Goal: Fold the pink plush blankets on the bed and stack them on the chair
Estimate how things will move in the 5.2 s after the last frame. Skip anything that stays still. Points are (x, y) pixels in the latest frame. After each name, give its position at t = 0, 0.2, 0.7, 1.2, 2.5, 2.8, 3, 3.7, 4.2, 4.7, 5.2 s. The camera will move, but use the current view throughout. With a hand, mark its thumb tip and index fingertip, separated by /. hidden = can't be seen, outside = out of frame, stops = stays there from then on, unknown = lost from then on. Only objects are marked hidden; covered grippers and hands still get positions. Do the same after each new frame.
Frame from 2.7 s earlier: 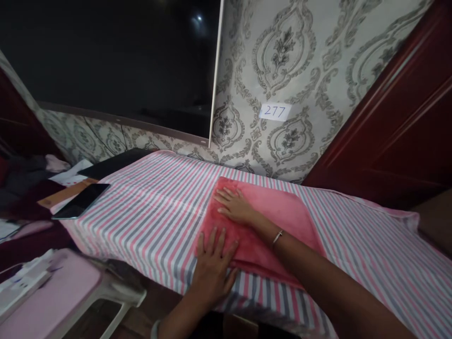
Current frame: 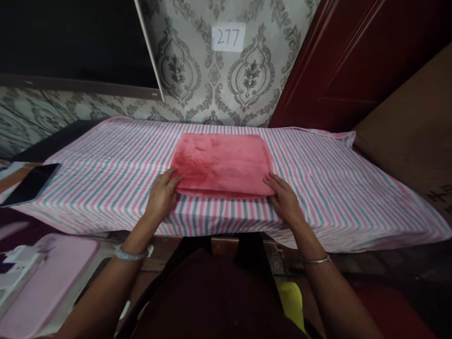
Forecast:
folded pink plush blanket: (222, 165) (223, 164) (222, 163) (222, 163) (224, 165) (224, 165) (223, 165) (220, 166) (228, 142) (239, 171) (227, 176)
left hand: (175, 193)/(183, 178) (172, 196)/(181, 181) (223, 178)/(219, 162) (221, 184)/(219, 168) (185, 188)/(182, 174) (184, 188)/(182, 175) (187, 191)/(182, 172) (172, 192)/(179, 174) (154, 133)/(152, 117) (166, 88)/(164, 91) (185, 117)/(183, 114)
right hand: (273, 197)/(261, 179) (273, 199)/(262, 180) (226, 178)/(225, 164) (225, 183)/(224, 169) (274, 189)/(273, 187) (274, 191)/(274, 187) (271, 192)/(276, 176) (270, 195)/(259, 176) (307, 151)/(303, 129) (336, 97)/(329, 92) (279, 126)/(282, 120)

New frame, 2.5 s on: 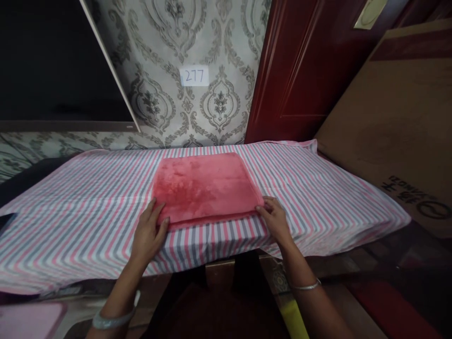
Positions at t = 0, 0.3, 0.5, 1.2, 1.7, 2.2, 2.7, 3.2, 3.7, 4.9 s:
folded pink plush blanket: (206, 187) (206, 188) (205, 188) (203, 188) (202, 169) (216, 196) (210, 198) stops
left hand: (168, 218)/(165, 203) (167, 218)/(164, 204) (170, 221)/(163, 202) (154, 224)/(161, 203) (125, 171)/(123, 156) (134, 130)/(134, 131) (162, 147)/(160, 144) (202, 181)/(199, 169) (201, 182)/(199, 170) (213, 175)/(213, 168)
right hand: (257, 204)/(256, 202) (257, 206)/(258, 202) (254, 208)/(256, 192) (255, 211)/(242, 193) (274, 168)/(266, 150) (285, 123)/(280, 118) (251, 145)/(253, 139) (209, 183)/(205, 171) (229, 172)/(231, 164) (215, 173)/(213, 165)

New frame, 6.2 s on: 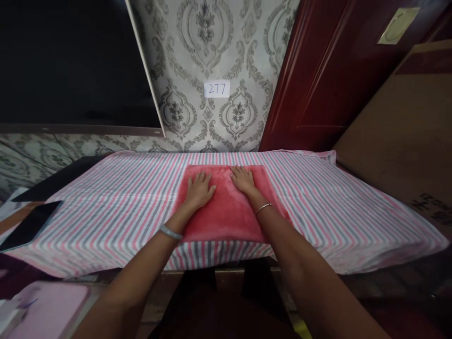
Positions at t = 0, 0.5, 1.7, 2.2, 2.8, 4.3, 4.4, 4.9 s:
left hand: (213, 185)/(210, 174) (212, 190)/(209, 178) (220, 208)/(221, 193) (213, 213)/(211, 198) (213, 213)/(211, 198) (194, 223)/(194, 204) (195, 224)/(194, 205) (198, 221)/(195, 204)
right hand: (232, 174)/(231, 168) (222, 201)/(226, 188) (229, 215)/(225, 198) (230, 228)/(234, 205) (275, 230)/(284, 206) (185, 222)/(189, 201) (186, 223)/(191, 203) (261, 213)/(267, 198)

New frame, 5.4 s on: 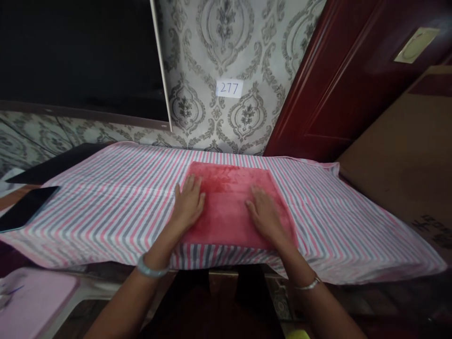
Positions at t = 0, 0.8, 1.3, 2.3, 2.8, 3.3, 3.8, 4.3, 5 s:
left hand: (201, 193)/(201, 179) (207, 187)/(204, 177) (210, 174)/(208, 167) (214, 173)/(212, 167) (215, 173)/(211, 167) (215, 174)/(212, 168) (240, 177)/(236, 169) (222, 173)/(216, 167) (202, 167)/(194, 163)
right hand: (246, 200)/(248, 187) (254, 185)/(262, 177) (255, 185)/(265, 178) (226, 172)/(230, 170) (256, 172)/(259, 174) (243, 170)/(246, 164) (244, 175)/(246, 170) stops

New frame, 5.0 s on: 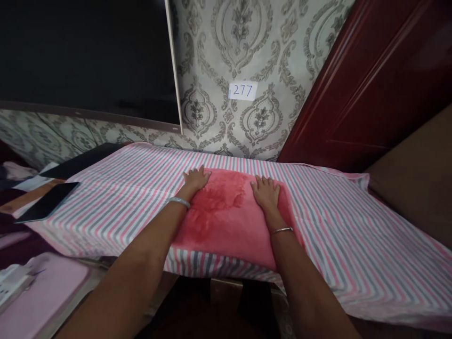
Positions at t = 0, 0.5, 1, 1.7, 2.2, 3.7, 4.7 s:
left hand: (209, 171)/(202, 166) (256, 223)/(252, 204) (202, 212)/(200, 197) (205, 210)/(201, 195) (235, 232)/(237, 211) (185, 206)/(186, 200) (183, 217)/(195, 200)
right hand: (254, 182)/(257, 177) (254, 183)/(257, 177) (254, 182)/(257, 177) (248, 195)/(247, 186) (238, 226)/(235, 209) (302, 249)/(301, 228) (293, 248)/(285, 227)

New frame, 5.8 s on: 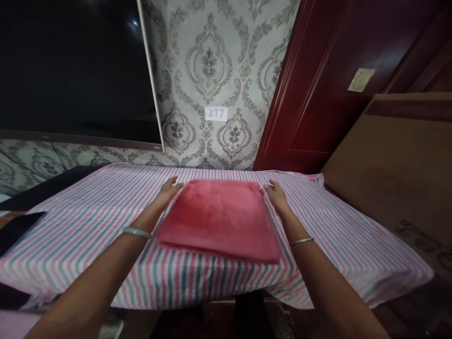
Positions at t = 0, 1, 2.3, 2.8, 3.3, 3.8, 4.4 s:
left hand: (183, 182)/(180, 178) (221, 199)/(222, 189) (212, 218)/(214, 205) (188, 221)/(189, 208) (238, 236)/(237, 218) (220, 233)/(217, 216) (183, 221)/(180, 209)
right hand: (264, 181)/(262, 179) (228, 198)/(227, 190) (220, 220)/(218, 208) (246, 229)/(247, 215) (246, 228)/(246, 215) (245, 229)/(246, 215) (247, 225)/(247, 210)

